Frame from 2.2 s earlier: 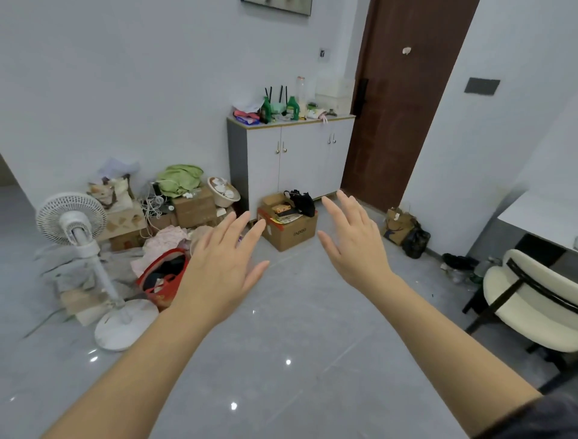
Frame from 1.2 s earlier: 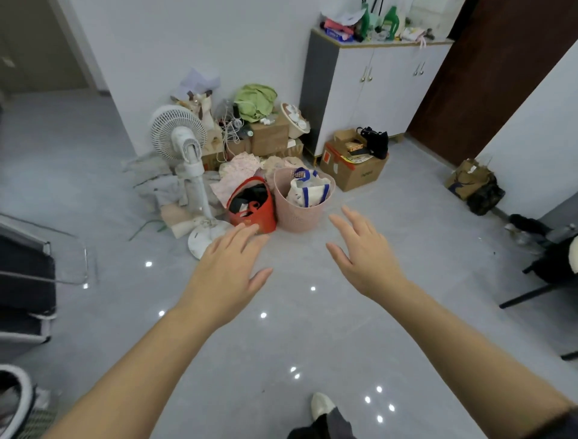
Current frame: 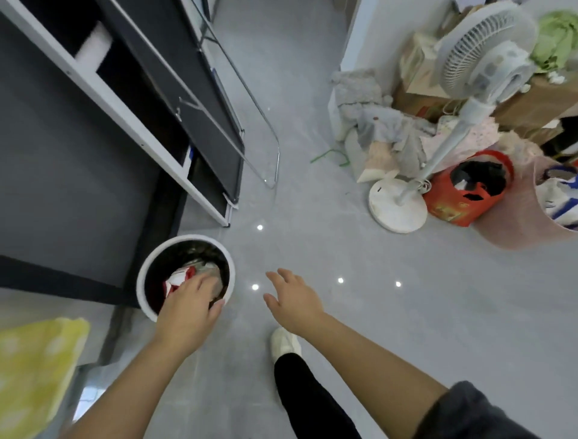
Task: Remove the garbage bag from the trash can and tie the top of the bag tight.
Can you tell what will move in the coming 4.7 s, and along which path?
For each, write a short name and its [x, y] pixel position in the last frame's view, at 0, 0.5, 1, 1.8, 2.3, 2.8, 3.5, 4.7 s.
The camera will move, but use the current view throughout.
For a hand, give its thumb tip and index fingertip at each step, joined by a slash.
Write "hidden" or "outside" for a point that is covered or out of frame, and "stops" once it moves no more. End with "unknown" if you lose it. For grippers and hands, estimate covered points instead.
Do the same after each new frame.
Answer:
white plastic trash can rim ring: [186, 279] [191, 280] [192, 281] [238, 262] [285, 271] [282, 284] [279, 280] [279, 280]
left hand: [220, 302]/[215, 284] [159, 290]/[145, 283] [139, 292]/[136, 291] [188, 250]/[189, 255] [251, 261]/[245, 249] [252, 282]/[250, 279] [244, 297]/[245, 292] [201, 325]/[203, 321]
right hand: [267, 292]/[269, 271] [228, 266]/[233, 265] [228, 263]/[231, 260] [276, 249]/[274, 248] [314, 266]/[314, 265] [309, 275]/[309, 271] [271, 272]/[275, 263] [225, 307]/[222, 309]

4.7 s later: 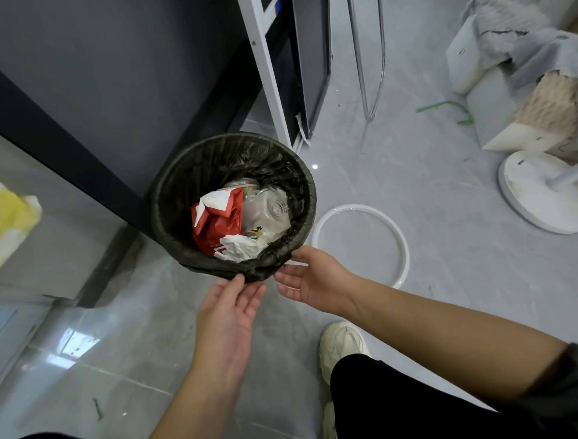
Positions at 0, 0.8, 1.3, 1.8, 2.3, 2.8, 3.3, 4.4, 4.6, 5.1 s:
black garbage bag: [235, 206] [237, 200] [239, 199] [237, 202] [238, 200] [242, 203] [243, 205] [239, 196] stops
left hand: [243, 274]/[248, 268] [200, 246]/[199, 251] [173, 232]/[177, 206] [127, 180]/[142, 206] [129, 170]/[137, 181] [138, 160]/[150, 165] [153, 167]/[150, 179] [136, 133]/[135, 150] [163, 146]/[149, 152] [174, 177]/[145, 159]
right hand: [288, 257]/[283, 258] [306, 247]/[310, 247] [320, 188]/[324, 204] [321, 174]/[320, 191] [329, 150]/[325, 155] [303, 131]/[297, 141] [290, 131]/[290, 144] [303, 113]/[292, 110] [295, 115]/[295, 129] [313, 145]/[310, 140]

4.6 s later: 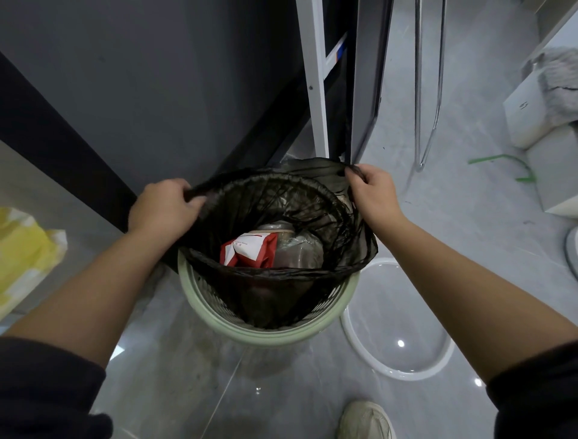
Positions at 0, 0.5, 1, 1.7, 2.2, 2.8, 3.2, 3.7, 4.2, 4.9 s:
black garbage bag: [275, 242] [275, 245] [273, 250] [244, 244] [252, 246] [261, 234] [294, 189] [564, 96] [531, 280] [513, 284]
left hand: [203, 186]/[188, 190] [210, 227]/[183, 202] [214, 249]/[217, 250] [210, 250]/[220, 244] [188, 256]/[189, 267] [191, 256]/[190, 267] [185, 249]/[188, 266] [276, 195]/[269, 190] [385, 302]/[377, 303] [359, 291]/[349, 282]
right hand: [348, 167]/[346, 183] [365, 203]/[362, 197] [329, 231]/[316, 236] [204, 268]/[208, 254] [224, 251]/[229, 258] [271, 173]/[270, 173] [344, 85]/[339, 85] outside outside [555, 255]/[550, 262]

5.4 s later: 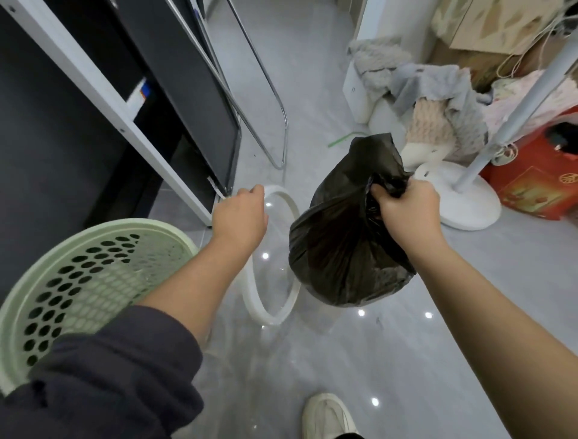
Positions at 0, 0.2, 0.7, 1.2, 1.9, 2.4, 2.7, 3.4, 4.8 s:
white plastic trash can rim ring: [270, 255] [251, 241] [145, 296] [121, 305] [98, 311] stops
black garbage bag: [350, 230] [354, 233] [305, 266] [256, 268] [258, 285] [269, 284] [267, 270] [285, 281] [286, 314]
left hand: [257, 205]/[250, 199] [220, 181]/[214, 173] [32, 260]/[26, 267] outside [212, 272]/[193, 230] [251, 300]/[242, 265] [320, 328]/[271, 282] [289, 306]/[262, 281] [273, 269]/[284, 268]
right hand: [377, 184]/[381, 198] [384, 180]/[388, 195] [312, 205]/[322, 224] [277, 232]/[279, 246] [273, 247]/[279, 257] [281, 252]/[286, 264] [289, 252]/[287, 261] [305, 251]/[306, 258] [284, 314]/[300, 317]

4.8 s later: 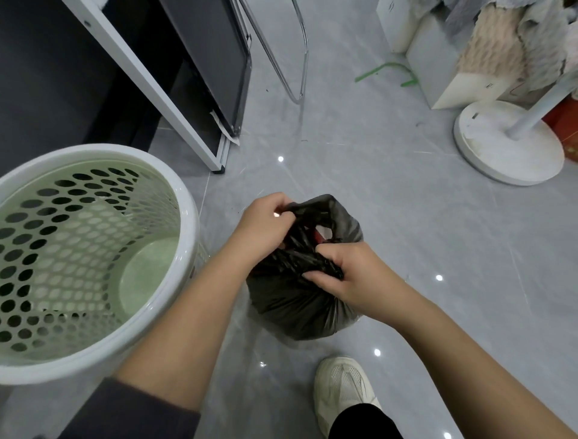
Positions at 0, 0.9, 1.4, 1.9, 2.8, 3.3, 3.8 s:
black garbage bag: [304, 272] [305, 267] [303, 263] [299, 274] [291, 264] [301, 271] [320, 272]
left hand: [289, 217]/[302, 216] [257, 235]/[260, 235] [262, 232]/[263, 211] [283, 259]/[292, 254] [281, 289]/[286, 284] [306, 247]/[294, 224] [337, 244]/[334, 226]
right hand: [303, 271]/[322, 276] [340, 252]/[342, 250] [333, 226]/[347, 235] [309, 239]/[291, 231] [307, 228]/[294, 226] [329, 220]/[297, 230] [311, 208]/[307, 207]

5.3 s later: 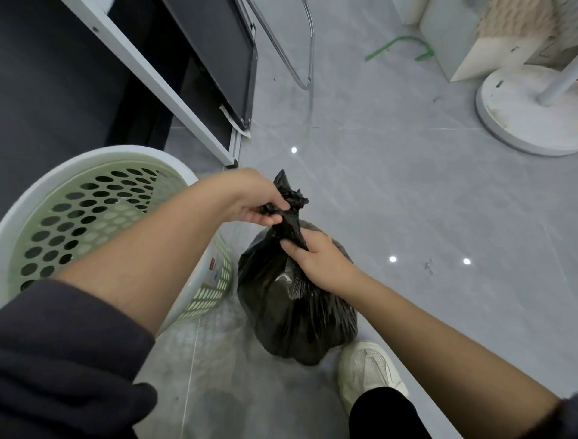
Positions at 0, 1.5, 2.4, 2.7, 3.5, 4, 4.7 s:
black garbage bag: [294, 288] [317, 278] [289, 253] [301, 261] [308, 257] [310, 248] [297, 259]
left hand: [286, 209]/[284, 209] [293, 271]/[267, 245] [288, 260]/[258, 228] [267, 252]/[248, 216] [280, 244]/[253, 206] [283, 252]/[258, 209] [261, 228]/[261, 191]
right hand: [276, 242]/[284, 254] [306, 235]/[328, 245] [286, 217]/[303, 226] [291, 213]/[316, 226] [294, 205]/[315, 224] [288, 200]/[316, 233] [289, 201]/[319, 228]

